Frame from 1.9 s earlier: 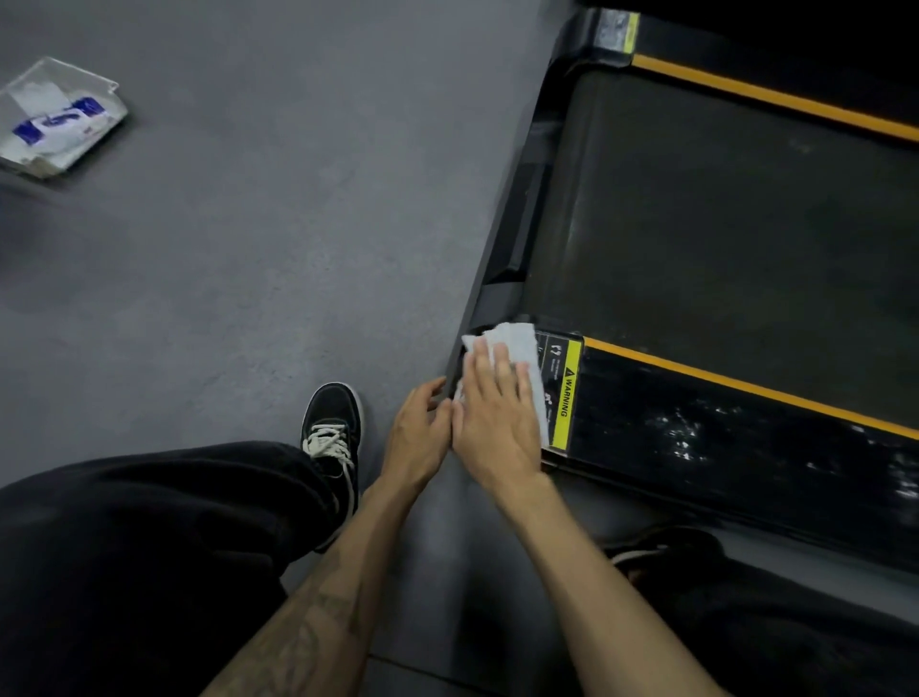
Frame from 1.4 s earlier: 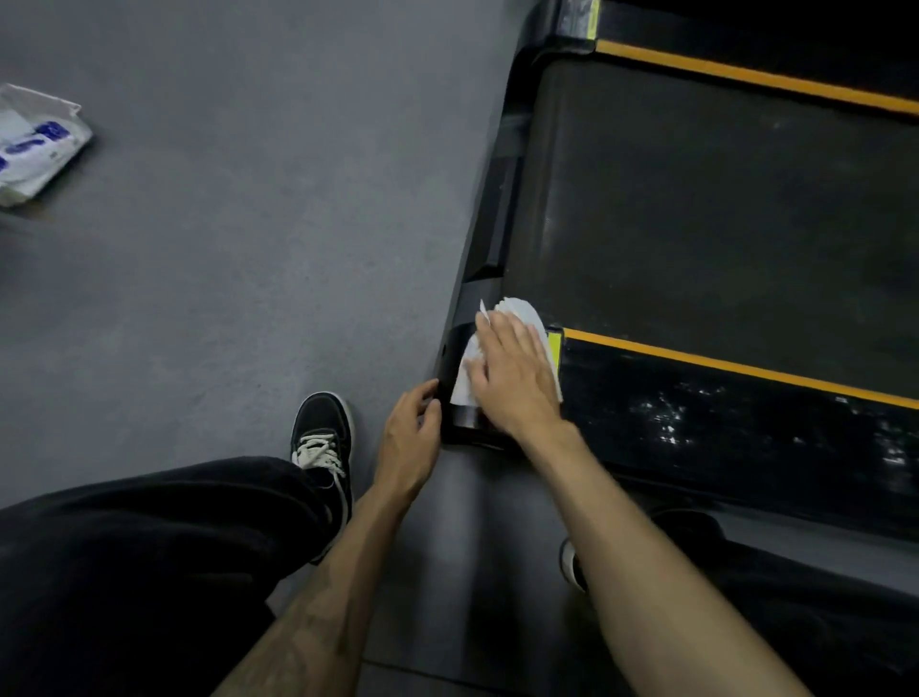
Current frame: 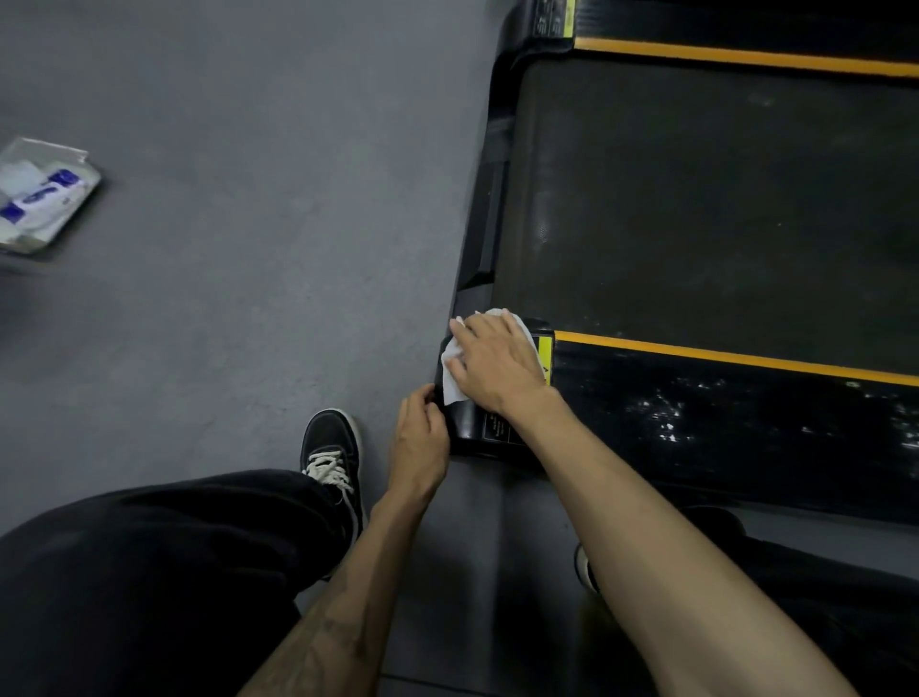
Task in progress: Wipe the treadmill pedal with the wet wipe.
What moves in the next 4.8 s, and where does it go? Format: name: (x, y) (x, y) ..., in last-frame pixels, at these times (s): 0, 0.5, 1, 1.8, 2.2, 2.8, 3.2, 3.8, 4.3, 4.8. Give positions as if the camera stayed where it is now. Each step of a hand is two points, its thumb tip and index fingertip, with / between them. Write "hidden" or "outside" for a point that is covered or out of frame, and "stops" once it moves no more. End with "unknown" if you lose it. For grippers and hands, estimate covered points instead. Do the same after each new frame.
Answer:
white wet wipe: (488, 354) (505, 383) (523, 381) (523, 405) (568, 423) (614, 446) (615, 454) (570, 444) (610, 442) (609, 437)
left hand: (428, 403)/(433, 387) (436, 395)/(442, 372) (443, 394)/(450, 367) (454, 408)/(455, 380) (518, 382)/(520, 352) (530, 378)/(533, 341) stops
right hand: (456, 349)/(458, 320) (481, 402)/(504, 344) (493, 390)/(512, 351) (501, 428)/(508, 386) (546, 465)/(556, 416) (585, 500)/(608, 434) (562, 513)/(606, 443) (536, 512)/(558, 436) (571, 477)/(589, 425) (550, 462)/(597, 419)

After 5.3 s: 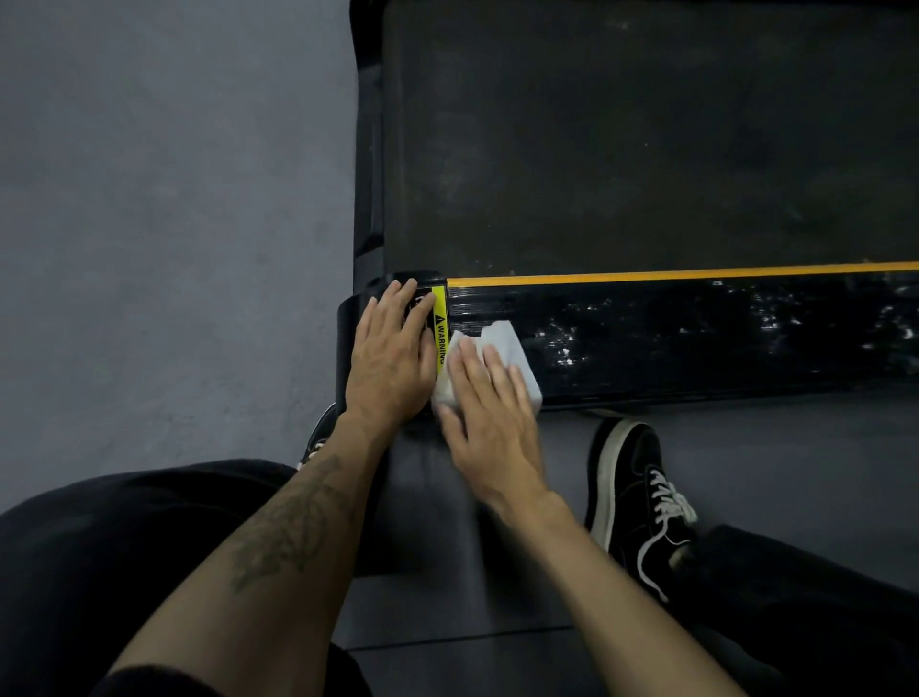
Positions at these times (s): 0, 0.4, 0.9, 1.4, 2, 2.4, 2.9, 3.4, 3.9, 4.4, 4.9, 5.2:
white wet wipe: (488, 366) (492, 363) (526, 358) (496, 355) (521, 347) (527, 334) (499, 331) (483, 326) (525, 319) (538, 319) (526, 325) (553, 322)
left hand: (424, 330)/(425, 293) (423, 329)/(424, 294) (426, 330)/(424, 292) (424, 329)/(423, 293) (424, 328)/(423, 292) (434, 330)/(424, 293) (423, 327)/(424, 293) (424, 328)/(425, 294) (426, 329)/(425, 293) (428, 329)/(425, 294) (459, 327)/(457, 295) (465, 342)/(458, 298)
right hand: (449, 403)/(460, 351) (454, 388)/(457, 345) (497, 375)/(503, 333) (464, 366)/(477, 323) (489, 352)/(491, 311) (497, 338)/(498, 299) (461, 331)/(470, 289) (452, 330)/(454, 287) (489, 321)/(502, 278) (506, 314)/(535, 274) (495, 325)/(505, 284) (521, 324)/(540, 287)

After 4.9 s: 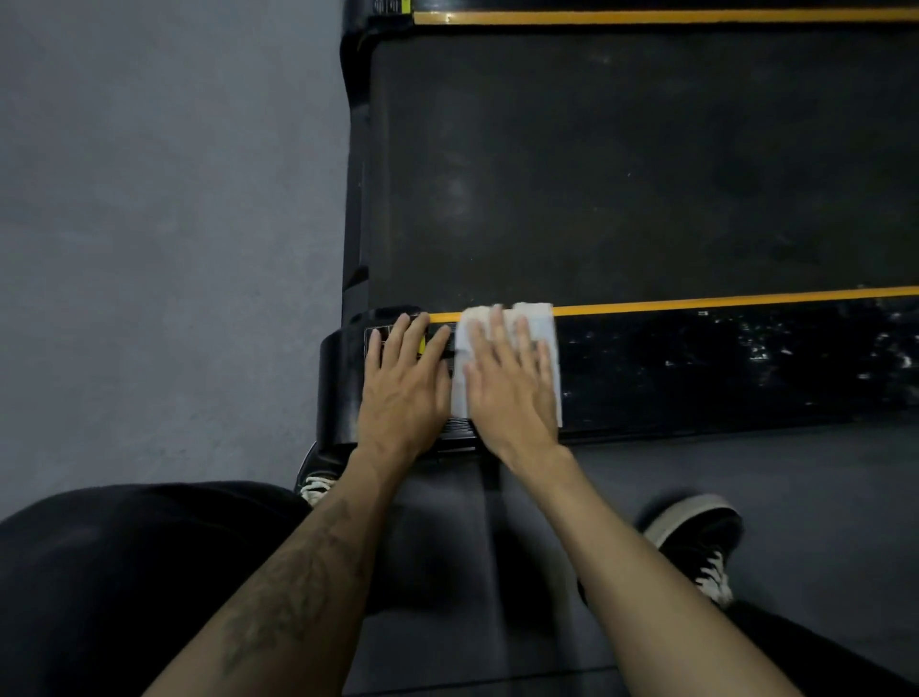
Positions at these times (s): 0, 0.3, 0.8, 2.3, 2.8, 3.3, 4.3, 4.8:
white wet wipe: (507, 361) (533, 357) (502, 366) (493, 395) (518, 396) (536, 397) (513, 404) (562, 401)
right hand: (474, 361)/(485, 319) (500, 360)/(521, 321) (472, 374)/(488, 326) (467, 410)/(476, 360) (500, 410)/(500, 368) (517, 401)/(533, 363) (501, 428)/(498, 384) (543, 407)/(553, 372)

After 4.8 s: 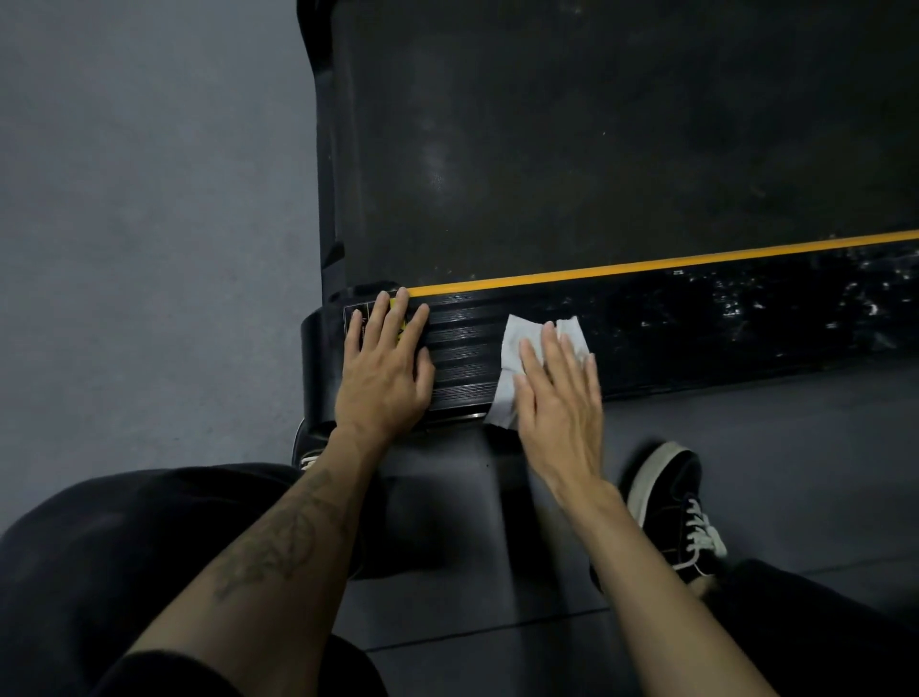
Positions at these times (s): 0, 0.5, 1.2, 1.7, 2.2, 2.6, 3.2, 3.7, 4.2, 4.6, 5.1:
white wet wipe: (541, 366) (506, 370) (484, 361) (479, 376) (483, 380) (494, 378) (542, 378) (577, 374) (591, 375) (602, 377) (547, 382)
left hand: (423, 349)/(417, 306) (423, 350)/(417, 305) (423, 350)/(417, 305) (423, 351)/(417, 306) (422, 350)/(416, 306) (422, 351)/(418, 306) (423, 351)/(418, 306) (437, 337)/(425, 311) (484, 339)/(464, 297) stops
right hand: (522, 374)/(531, 339) (495, 401)/(502, 354) (455, 393)/(473, 346) (454, 419)/(467, 366) (460, 419)/(466, 371) (463, 421)/(474, 368) (519, 409)/(524, 363) (544, 407)/(562, 361) (553, 405)/(566, 363) (559, 412)/(582, 367) (510, 426)/(520, 374)

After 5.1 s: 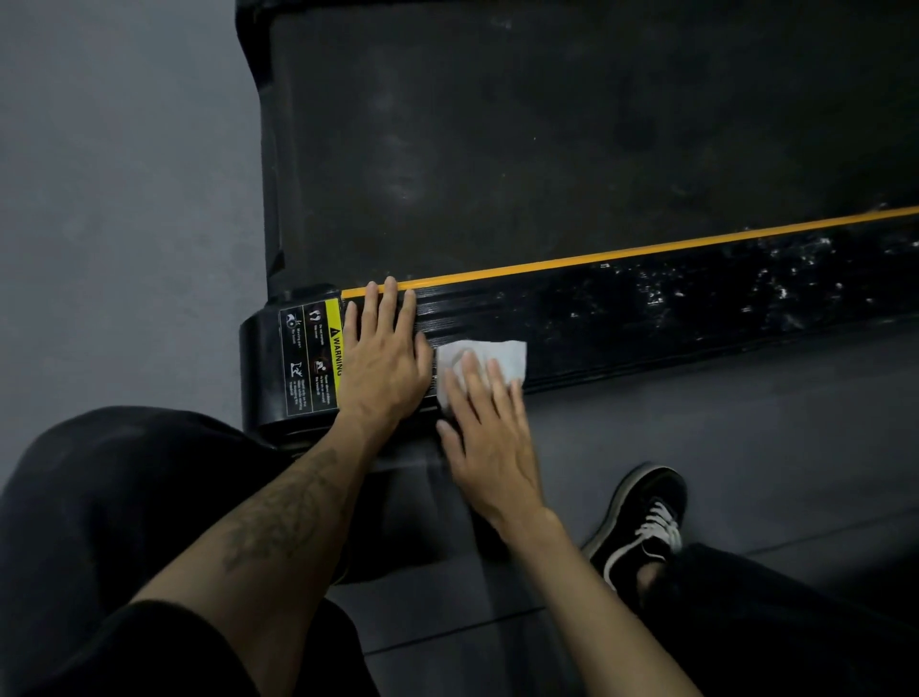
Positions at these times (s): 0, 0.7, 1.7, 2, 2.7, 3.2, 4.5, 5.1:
white wet wipe: (481, 374) (513, 360) (534, 347) (520, 347) (493, 343) (541, 320) (479, 312) (507, 310)
right hand: (447, 419)/(456, 368) (473, 387)/(484, 350) (509, 351)/(521, 317) (500, 361)/(505, 324) (475, 355)/(475, 318) (513, 320)/(524, 288) (445, 336)/(454, 294) (499, 306)/(487, 276)

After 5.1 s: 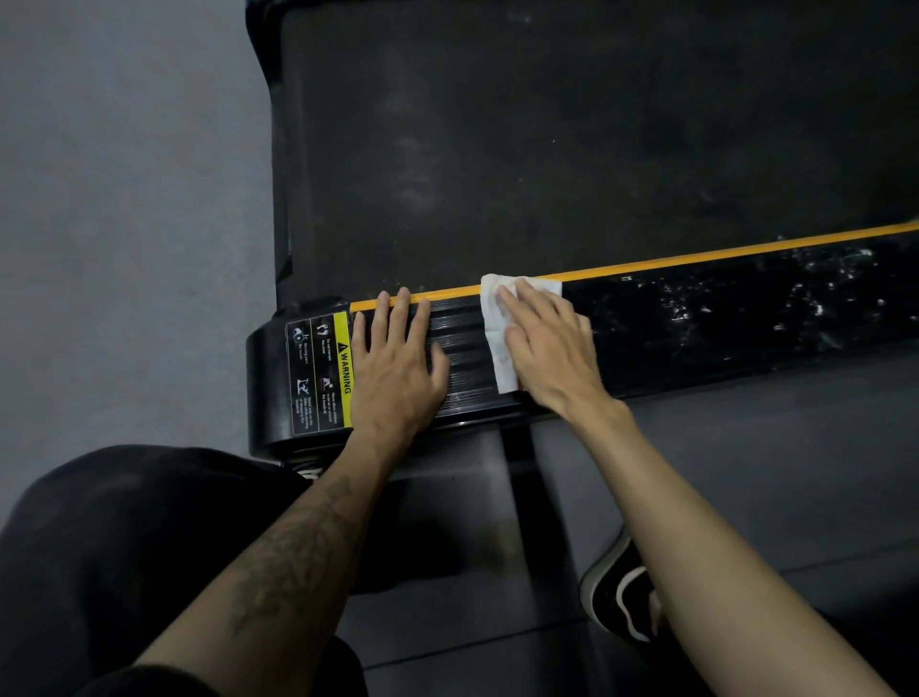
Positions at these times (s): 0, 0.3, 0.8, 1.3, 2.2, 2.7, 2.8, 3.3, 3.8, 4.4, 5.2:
white wet wipe: (523, 326) (521, 325) (548, 320) (548, 326) (530, 336) (555, 333) (566, 333) (525, 347) (545, 350) (529, 366) (525, 380)
right hand: (514, 324)/(501, 289) (498, 356)/(484, 323) (514, 336)/(515, 300) (510, 338)/(523, 296) (498, 342)/(518, 300) (526, 346)/(530, 308) (531, 337)/(553, 301) (491, 365)/(496, 326) (519, 371)/(528, 328) (498, 382)/(508, 342) (495, 399)/(509, 352)

